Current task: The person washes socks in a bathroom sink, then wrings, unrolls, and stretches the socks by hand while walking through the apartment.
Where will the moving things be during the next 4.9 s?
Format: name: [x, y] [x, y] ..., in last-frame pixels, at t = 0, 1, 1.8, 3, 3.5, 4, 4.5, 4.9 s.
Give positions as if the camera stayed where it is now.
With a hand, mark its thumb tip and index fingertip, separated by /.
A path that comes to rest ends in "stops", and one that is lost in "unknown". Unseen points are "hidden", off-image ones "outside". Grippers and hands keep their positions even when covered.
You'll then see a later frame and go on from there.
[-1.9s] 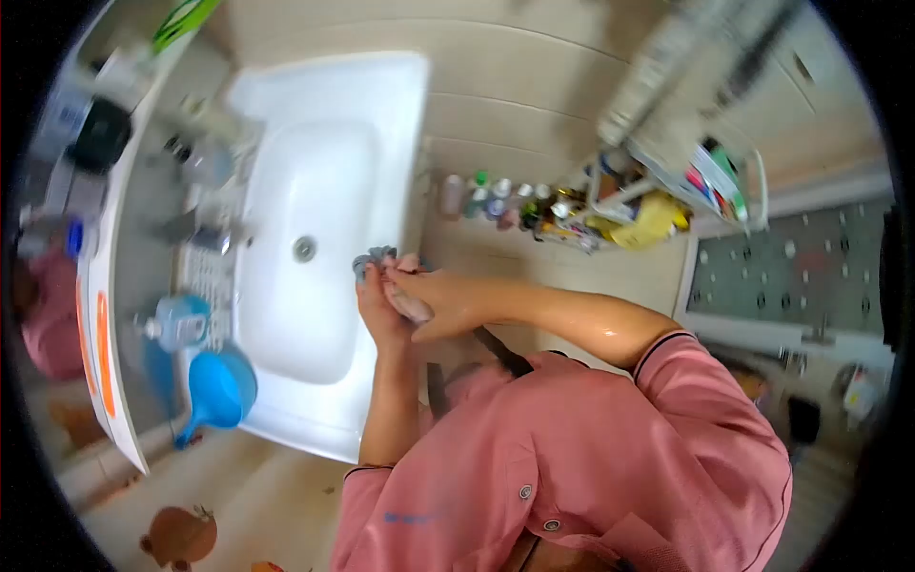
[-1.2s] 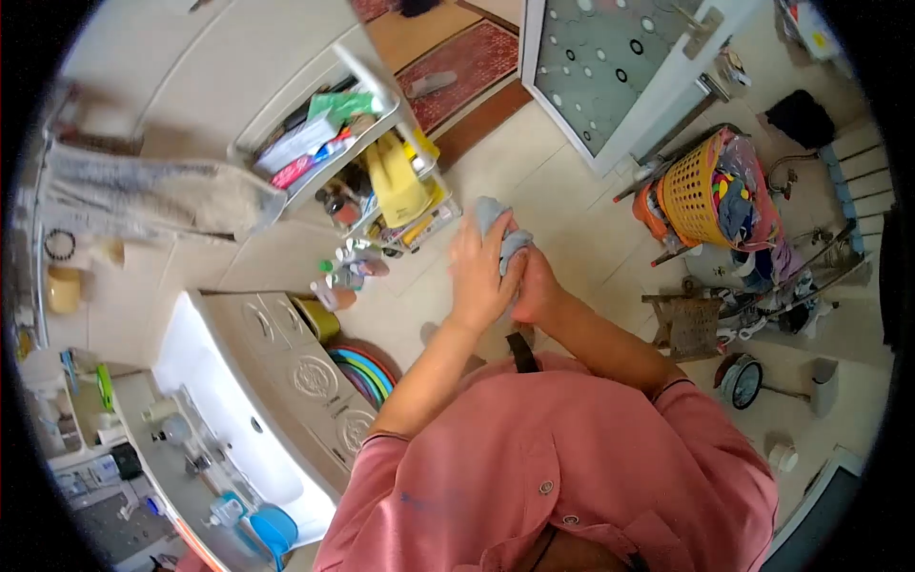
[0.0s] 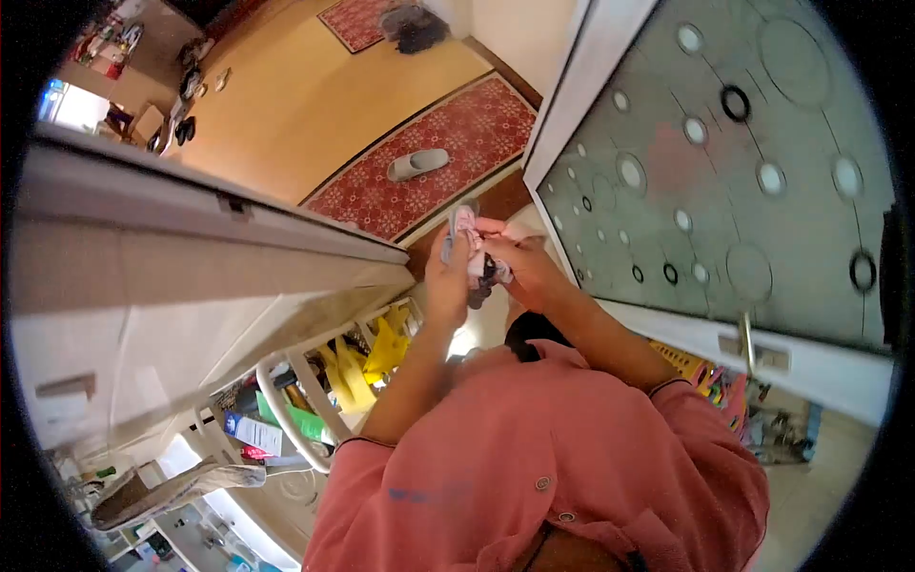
gray-blue sock with black cuff: hidden hidden [249, 10] [212, 21] [195, 18] [178, 37] [145, 77] [133, 101]
left hand: [462, 232]/[467, 220] [336, 34]/[340, 38] [244, 10]/[246, 13] [173, 69]/[174, 71] [194, 19]/[194, 19] [173, 39]/[175, 39] [141, 84]/[142, 84] [131, 103]/[130, 109]
right hand: [485, 249]/[473, 224] outside outside/[259, 3] [217, 12]/[218, 16] [200, 13]/[202, 16] [181, 34]/[184, 34] [143, 73]/[145, 74] [132, 100]/[134, 100]

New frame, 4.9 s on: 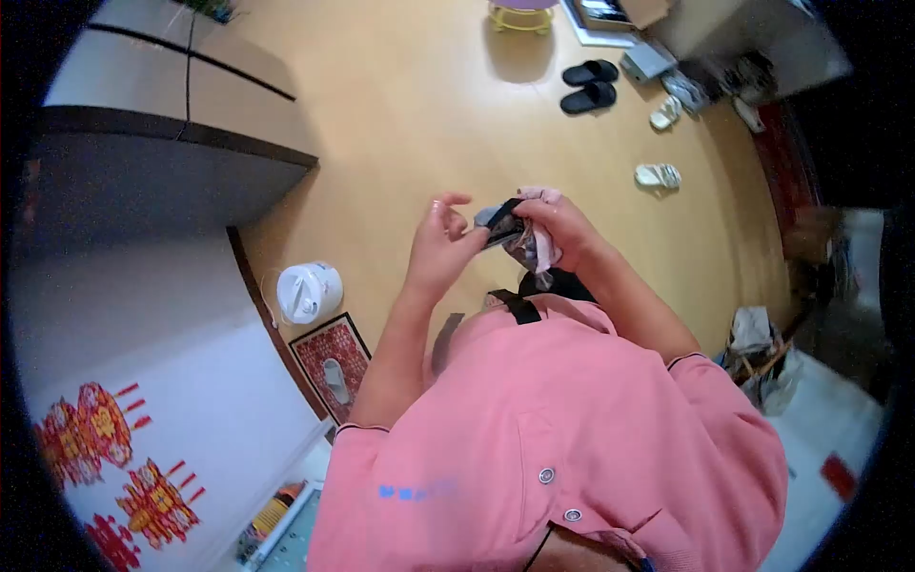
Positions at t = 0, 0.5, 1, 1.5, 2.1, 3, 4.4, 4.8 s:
gray-blue sock with black cuff: [499, 223] [457, 95] [438, 84] [355, 27] [300, 27] outside outside outside
left hand: [483, 229]/[471, 207] [456, 110]/[448, 102] [419, 65]/[412, 65] [334, 16]/[336, 10] [282, 20]/[280, 23] outside outside outside
right hand: [515, 206]/[512, 212] [477, 81]/[478, 80] [449, 78]/[439, 76] [370, 30]/[371, 30] [317, 18]/[315, 19] outside outside outside

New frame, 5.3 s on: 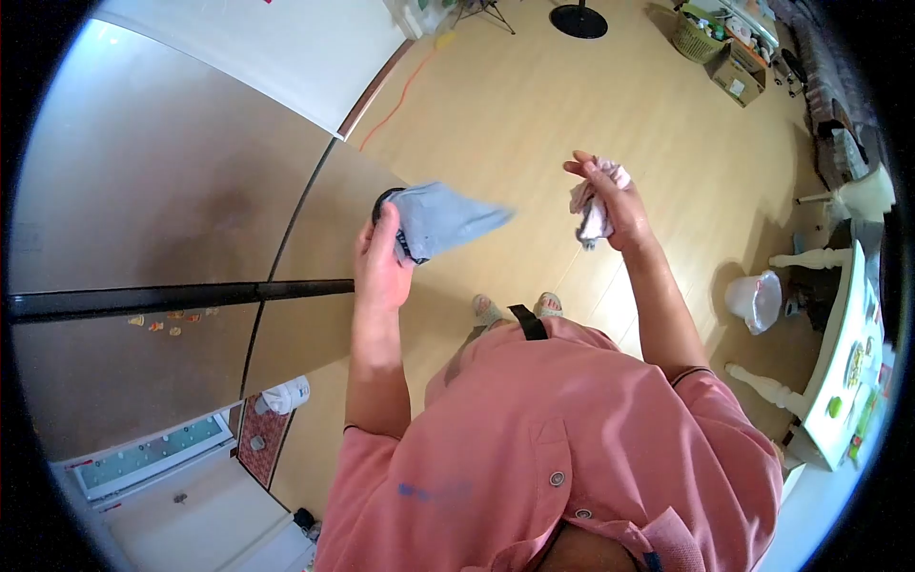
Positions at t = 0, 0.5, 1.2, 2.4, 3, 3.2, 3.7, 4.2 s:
gray-blue sock with black cuff: [439, 219] [423, 228] [431, 206] [448, 257] [446, 276] [450, 273] [421, 263] [440, 264]
pink sock with green motif: hidden hidden hidden hidden [528, 240] [508, 234] [477, 229] [497, 237]
gray-blue sock with black cuff: [588, 226] hidden hidden [512, 271] [513, 241] [523, 254] [551, 249] [528, 256]
pale pink sock: hidden hidden hidden hidden [538, 192] [534, 196] [559, 203] [541, 200]
left hand: [381, 205]/[408, 195] [395, 227]/[399, 240] [370, 208]/[366, 204] [496, 255]/[498, 229] [504, 269]/[505, 229] [494, 244]/[490, 227] [455, 226]/[448, 218] [489, 241]/[487, 229]
right hand: [590, 163]/[577, 161] [458, 199]/[459, 197] [482, 166]/[481, 176] [486, 229]/[470, 221] [528, 188]/[503, 191] [517, 190]/[496, 194] [527, 214]/[524, 212] [513, 207]/[512, 212]

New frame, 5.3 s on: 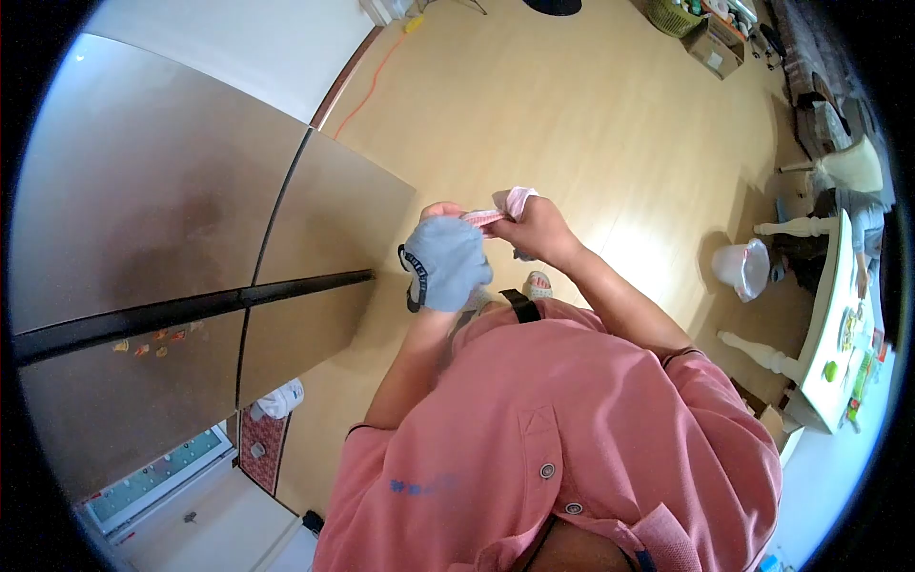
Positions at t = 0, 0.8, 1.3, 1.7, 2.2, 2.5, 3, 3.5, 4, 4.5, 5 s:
gray-blue sock with black cuff: [446, 262] [465, 272] [451, 258] [452, 254] [465, 268] [442, 265] [426, 264] [402, 266] [390, 270] [440, 263] [438, 267]
pink sock with green motif: [482, 217] [494, 229] [486, 228] [480, 228] [499, 217] [480, 235] [488, 205] [467, 188] [479, 192] [480, 205] [481, 211]
gray-blue sock with black cuff: [523, 253] [511, 270] [504, 279] [541, 192] [524, 245] [526, 277] [541, 251] [558, 223] [558, 220] [552, 229] [540, 254]
pale pink sock: [519, 200] [520, 194] [511, 196] [504, 210] [526, 191] [504, 213] [531, 187] [586, 166] [588, 163] [567, 175] [540, 186]
left hand: [480, 226]/[464, 207] [514, 246]/[491, 219] [495, 230]/[477, 209] [479, 234]/[461, 210] [520, 246]/[517, 209] [485, 246]/[487, 224] [465, 210]/[457, 196] [401, 213]/[403, 185] [431, 234]/[407, 202] [460, 193]/[453, 189] [450, 194]/[459, 194]
right hand: [491, 229]/[503, 229] [508, 235]/[514, 226] [496, 233]/[502, 214] [478, 241]/[483, 232] [506, 223]/[500, 207] [501, 245]/[469, 211] [509, 208]/[493, 169] [554, 170]/[548, 147] [557, 174]/[551, 143] [529, 194]/[525, 171] [509, 223]/[496, 179]

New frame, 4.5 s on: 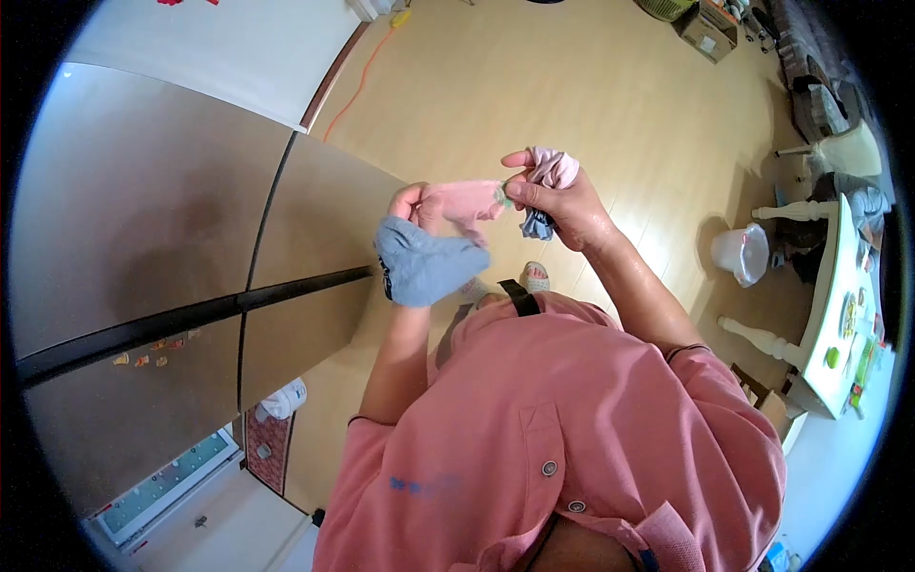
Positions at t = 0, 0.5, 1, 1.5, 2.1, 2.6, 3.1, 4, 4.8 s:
gray-blue sock with black cuff: [425, 263] [423, 266] [412, 265] [430, 265] [422, 276] [416, 280] [391, 270] [357, 247] [443, 189]
pink sock with green motif: [463, 202] [464, 209] [459, 206] [474, 215] [458, 228] [454, 238] [439, 220] [386, 200] [426, 228]
gray-blue sock with black cuff: [538, 223] [526, 250] [531, 229] [518, 239] [524, 246] [514, 255] [497, 237] [442, 227] [478, 145]
pale pink sock: [552, 167] [523, 180] [532, 165] [529, 176] [518, 187] [503, 194] [502, 178] [424, 157] [497, 87]
left hand: [441, 191]/[435, 187] [431, 193]/[442, 192] [416, 194]/[437, 189] [476, 219]/[454, 196] [466, 223]/[456, 201] [472, 234]/[463, 226] [440, 217]/[444, 217] [373, 198]/[381, 192] [475, 203]/[476, 167]
right hand: [512, 189]/[508, 165] [492, 219]/[479, 174] [504, 173]/[501, 179] [490, 195]/[484, 196] [487, 215]/[480, 197] [476, 230]/[474, 221] [470, 200]/[472, 198] [395, 183]/[395, 180] [473, 78]/[464, 84]

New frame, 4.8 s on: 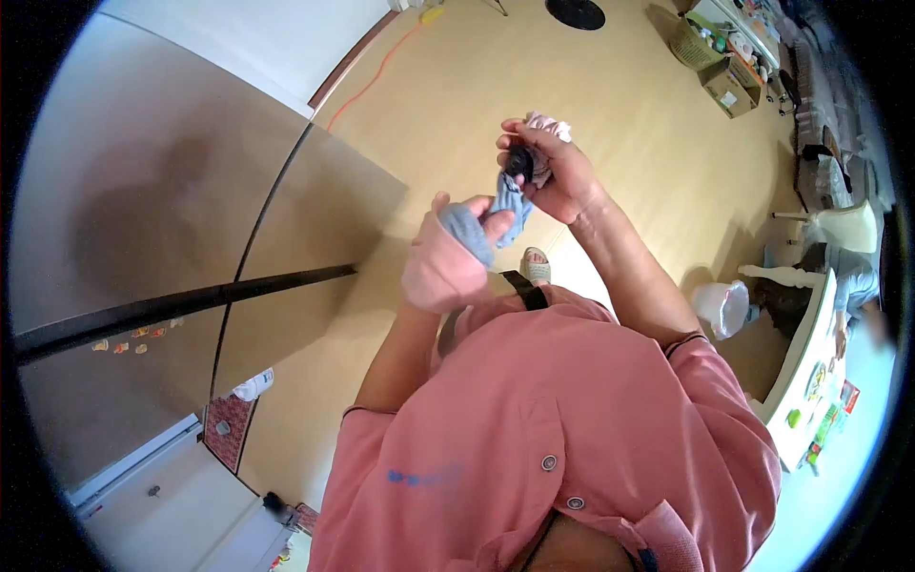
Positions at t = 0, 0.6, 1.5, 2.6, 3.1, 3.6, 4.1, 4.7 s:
gray-blue sock with black cuff: [466, 232] [440, 228] [427, 223] [428, 231] [431, 233] [437, 228] [448, 229] [448, 223]
pink sock with green motif: [442, 269] [422, 269] [422, 269] [427, 276] [425, 273] [427, 267] [427, 263] [434, 261]
gray-blue sock with black cuff: [512, 196] [495, 189] [477, 182] [473, 215] [479, 208] [478, 216] [484, 214] [487, 210]
pale pink sock: [545, 140] [547, 151] [528, 165] [526, 187] [525, 184] [522, 185] [513, 185] [515, 180]
left hand: [495, 251]/[504, 216] [469, 271]/[493, 186] [475, 240]/[462, 191] [456, 196]/[445, 195] [478, 256]/[468, 210] [473, 244]/[456, 205] [470, 249]/[442, 206] [474, 236]/[459, 198]
right hand: [523, 125]/[511, 128] [520, 156]/[508, 150] [493, 184]/[479, 162] [484, 209]/[495, 210] [496, 216]/[500, 206] [497, 215]/[499, 200] [490, 214]/[491, 204] [493, 202]/[488, 193]

